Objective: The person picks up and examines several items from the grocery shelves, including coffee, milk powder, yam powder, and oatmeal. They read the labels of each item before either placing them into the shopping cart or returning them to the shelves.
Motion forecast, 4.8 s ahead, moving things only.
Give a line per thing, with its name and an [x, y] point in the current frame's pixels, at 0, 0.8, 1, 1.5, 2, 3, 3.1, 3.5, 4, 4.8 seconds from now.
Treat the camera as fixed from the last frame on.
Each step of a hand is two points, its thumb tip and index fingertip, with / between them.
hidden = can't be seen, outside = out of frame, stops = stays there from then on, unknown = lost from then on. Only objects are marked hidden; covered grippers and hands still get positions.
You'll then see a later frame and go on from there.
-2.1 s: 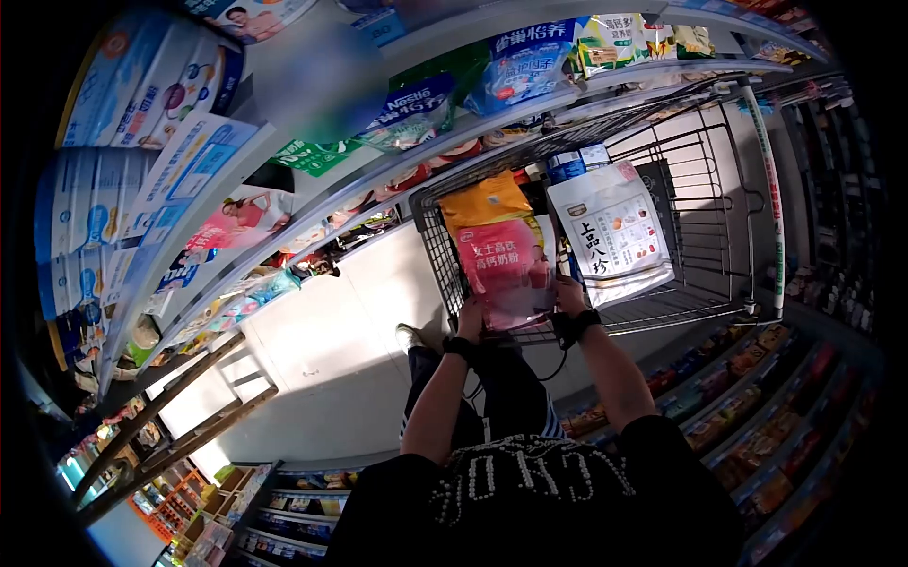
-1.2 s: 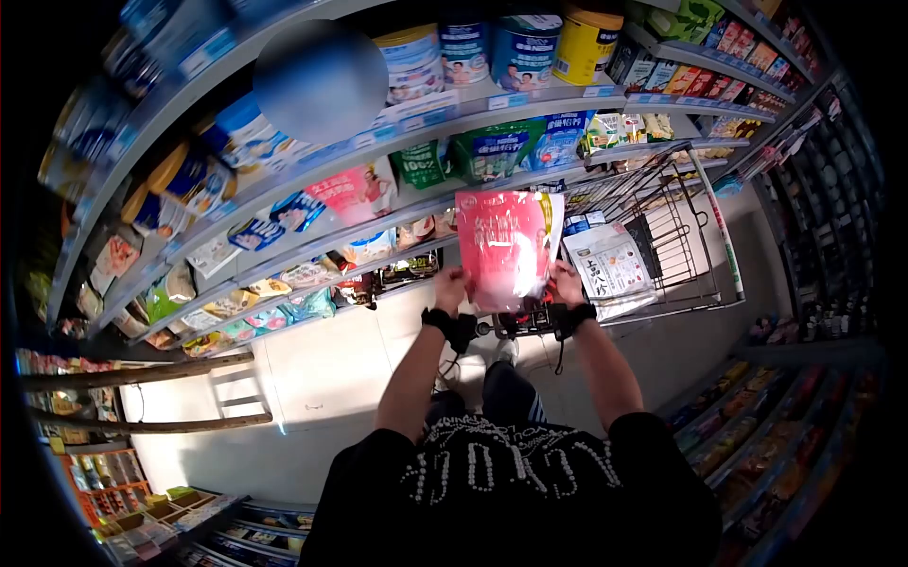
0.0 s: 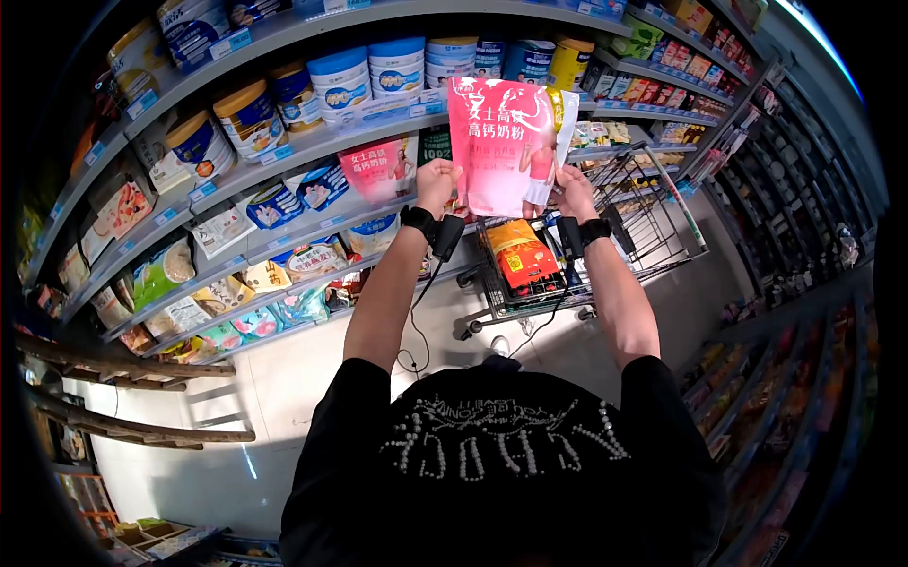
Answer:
pink milk powder bag: [506, 147] [509, 165] [480, 195] [415, 185] [417, 161] [403, 160] [413, 158] [406, 162] stops
pink milk powder bag: [379, 169] [379, 169] [379, 169] [379, 169] [379, 169] [379, 169] [367, 175] [357, 179] stops
left hand: [460, 164]/[458, 164] [463, 182]/[461, 182] [441, 213]/[437, 215] [387, 205]/[384, 208] [409, 181]/[393, 167] [404, 175]/[382, 158] [413, 170]/[390, 151] [401, 172]/[384, 161] [398, 182]/[383, 171] [439, 226]/[434, 224]
right hand: [559, 167]/[556, 165] [556, 184]/[555, 183] [527, 207]/[526, 205] [451, 186]/[451, 188] [427, 169]/[426, 158] [416, 152]/[417, 143] [427, 150]/[427, 141] [418, 162]/[419, 149] [420, 174]/[422, 169] [497, 243]/[496, 244]

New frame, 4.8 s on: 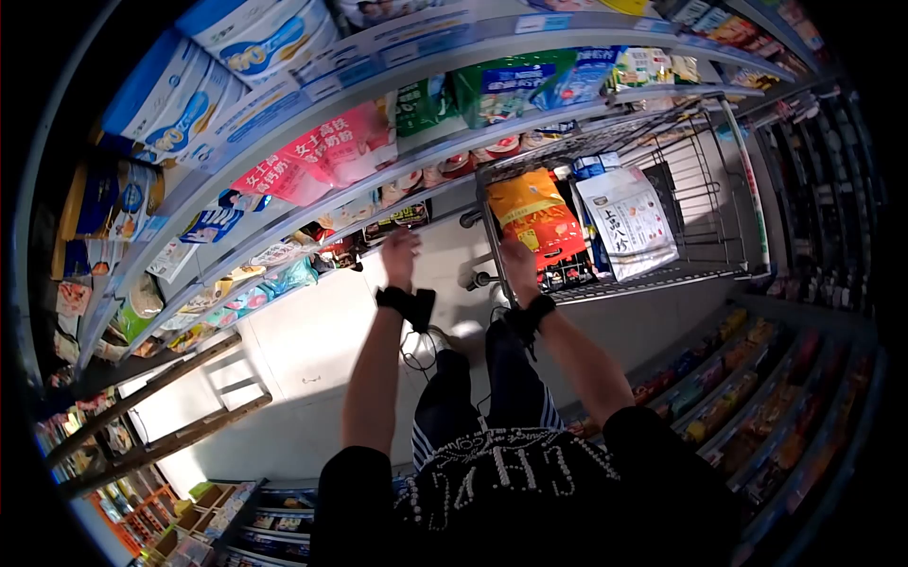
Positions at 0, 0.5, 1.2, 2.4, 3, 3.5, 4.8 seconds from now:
white yam powder bag with black calligraphy: [627, 221] [627, 221] [610, 224] [480, 269] [327, 367] [303, 408] [210, 386]
wire shopping cart: [621, 206] [621, 206] [595, 220] [505, 263] [426, 277] stops
left hand: [413, 234]/[408, 225] [530, 280]/[528, 273] [487, 299]/[489, 293] [358, 376]/[361, 369] [317, 413]/[316, 402] [313, 403]/[303, 400] [181, 423]/[186, 432]
right hand: [502, 245]/[501, 242] [567, 277]/[570, 272] [585, 246]/[598, 234] [500, 292]/[498, 281] [339, 378]/[336, 381] [326, 443]/[330, 437] [236, 356]/[241, 356]

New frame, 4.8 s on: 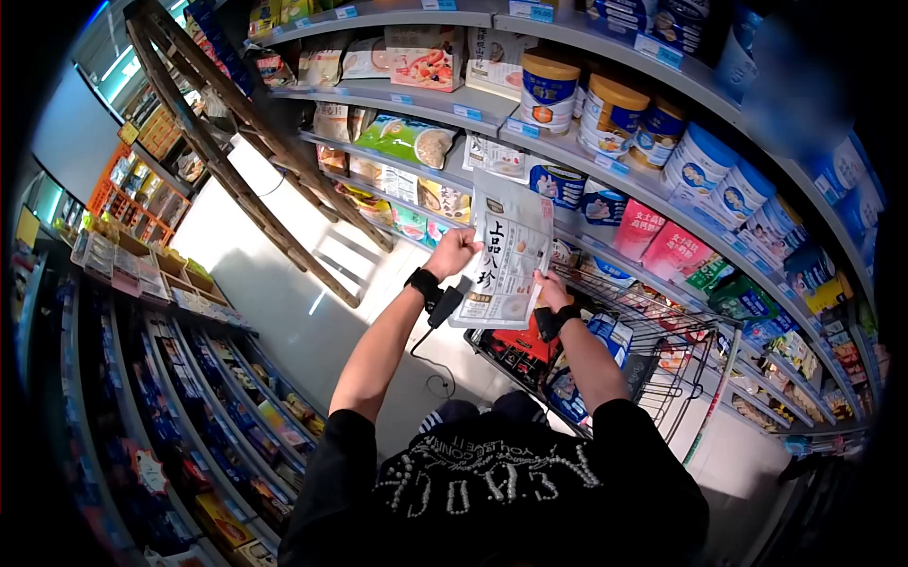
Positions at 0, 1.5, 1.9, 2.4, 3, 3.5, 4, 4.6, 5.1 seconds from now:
white yam powder bag with black calligraphy: [505, 255] [356, 191] [358, 200] [374, 204] [458, 186] [483, 158] stops
wire shopping cart: [603, 354] [603, 354] [603, 354] [603, 354] [603, 354] [603, 354] [603, 354] [596, 353] [567, 348]
left hand: [479, 241]/[469, 248] [321, 198]/[322, 198] [323, 211]/[325, 212] [334, 210]/[337, 210] [412, 178]/[411, 179] [455, 132]/[454, 133] [453, 160]/[446, 153] [377, 288]/[380, 289] [368, 296]/[372, 297]
right hand: [535, 267]/[533, 271] [379, 194]/[380, 196] [384, 202]/[383, 207] [403, 211]/[406, 211] [489, 191]/[492, 196] [518, 149]/[517, 151] [521, 181]/[522, 180] [469, 295]/[483, 291] [452, 298]/[453, 292]

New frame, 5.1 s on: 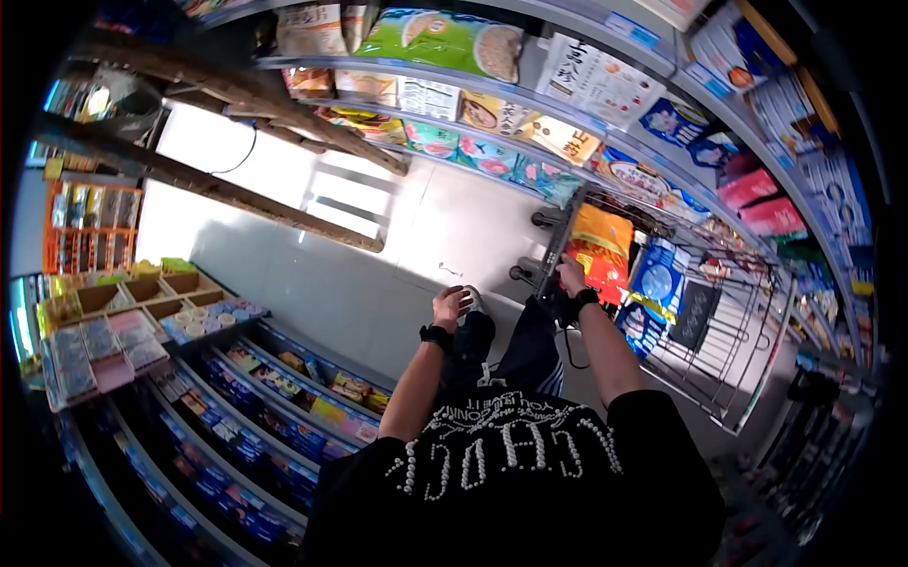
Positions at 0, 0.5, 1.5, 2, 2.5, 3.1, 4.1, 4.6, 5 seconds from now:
gold-topped blue and white milk powder bag: [660, 274] [660, 274] [628, 243] [595, 243] [621, 232] [634, 214] [713, 172] [702, 173] [689, 174]
wire shopping cart: [664, 295] [634, 293] [612, 270] [625, 261] stops
left hand: [460, 289]/[461, 284] [515, 292]/[519, 288] [536, 258]/[537, 256] [573, 240]/[569, 209] [604, 203]/[601, 195] [566, 186]/[580, 199] [630, 157]/[629, 154] [617, 162]/[616, 157] [610, 167]/[610, 164]
right hand: [560, 262]/[557, 252] [601, 311]/[600, 306] [634, 257]/[633, 264] [635, 237]/[633, 243] [692, 240]/[682, 234] [690, 249]/[686, 247] [771, 237]/[763, 239] [760, 229]/[751, 231] [746, 226]/[737, 226]

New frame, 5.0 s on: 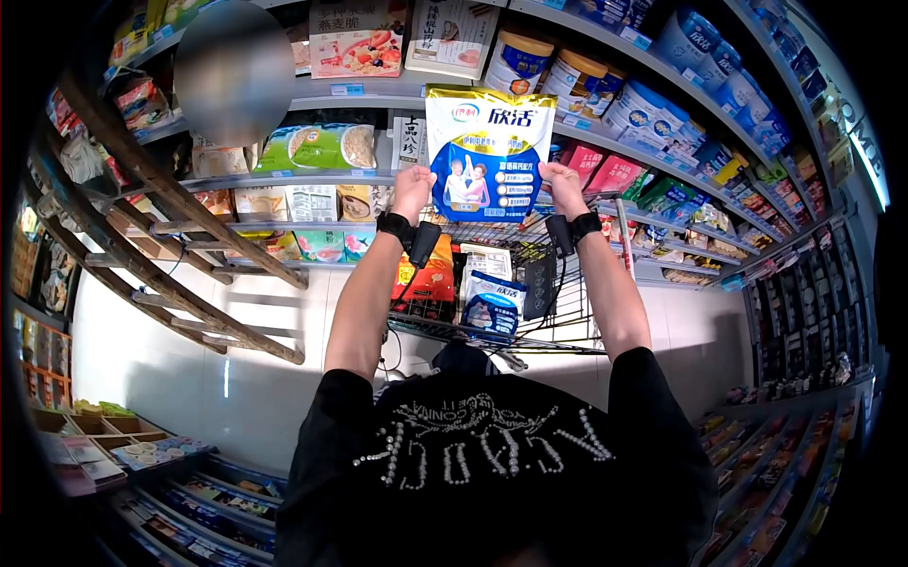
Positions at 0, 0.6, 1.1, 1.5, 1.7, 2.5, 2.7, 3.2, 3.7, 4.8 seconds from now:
gold-topped blue and white milk powder bag: [488, 155] [494, 216] [542, 166] [550, 167] stops
blue and white milk powder bag: [492, 306] [492, 306] [492, 306] [492, 306] [492, 306] [489, 312] [492, 303] [494, 286] [539, 252] [557, 276]
left hand: [435, 172]/[434, 171] [454, 226]/[452, 227] [507, 162]/[504, 160] [523, 166]/[521, 163] [529, 165]/[526, 160] [473, 300]/[472, 303] [475, 302]/[474, 305] [460, 278]/[459, 279] [480, 260]/[483, 259] [513, 251]/[514, 256]
right hand: [541, 161]/[535, 165] [530, 224]/[528, 225] [570, 169]/[568, 164] [577, 173]/[577, 173] [573, 173]/[579, 173] [503, 349]/[503, 348] [511, 322]/[510, 326] [516, 291]/[520, 296] [553, 261]/[556, 264] [581, 312]/[578, 313]

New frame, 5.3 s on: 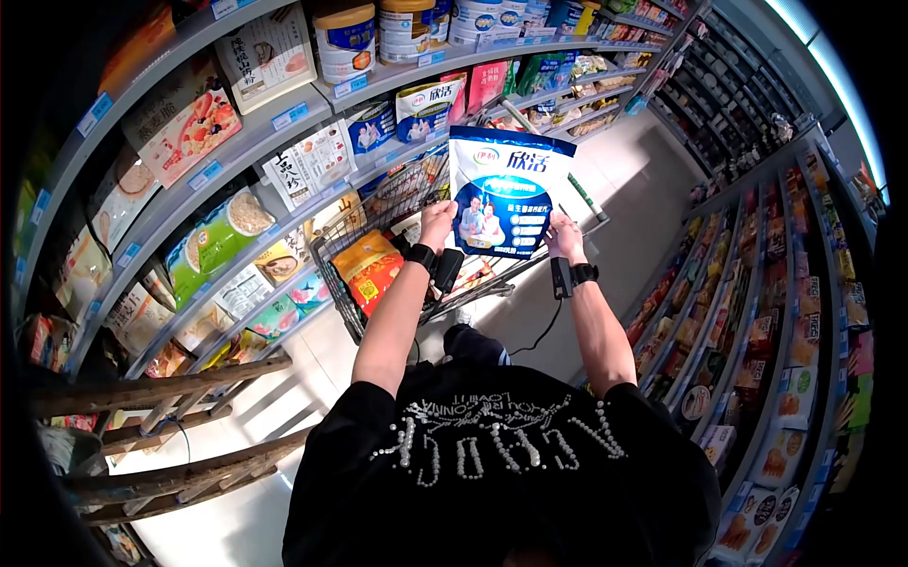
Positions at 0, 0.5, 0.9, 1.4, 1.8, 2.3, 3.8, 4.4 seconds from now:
blue and white milk powder bag: [508, 193] [503, 194] [495, 192] [464, 204] [415, 203] [383, 134] [384, 149] [398, 144]
left hand: [456, 200]/[459, 206] [450, 202]/[455, 206] [443, 203]/[447, 205] [417, 219]/[419, 227] [378, 216]/[379, 223] [374, 137]/[366, 131] [376, 166]/[373, 164] [398, 299]/[394, 300]
right hand: [553, 211]/[549, 210] [549, 210]/[546, 208] [540, 207]/[537, 205] [507, 209]/[508, 211] [452, 189]/[452, 194] [408, 122]/[411, 112] [404, 139]/[412, 124] [419, 264]/[419, 264]

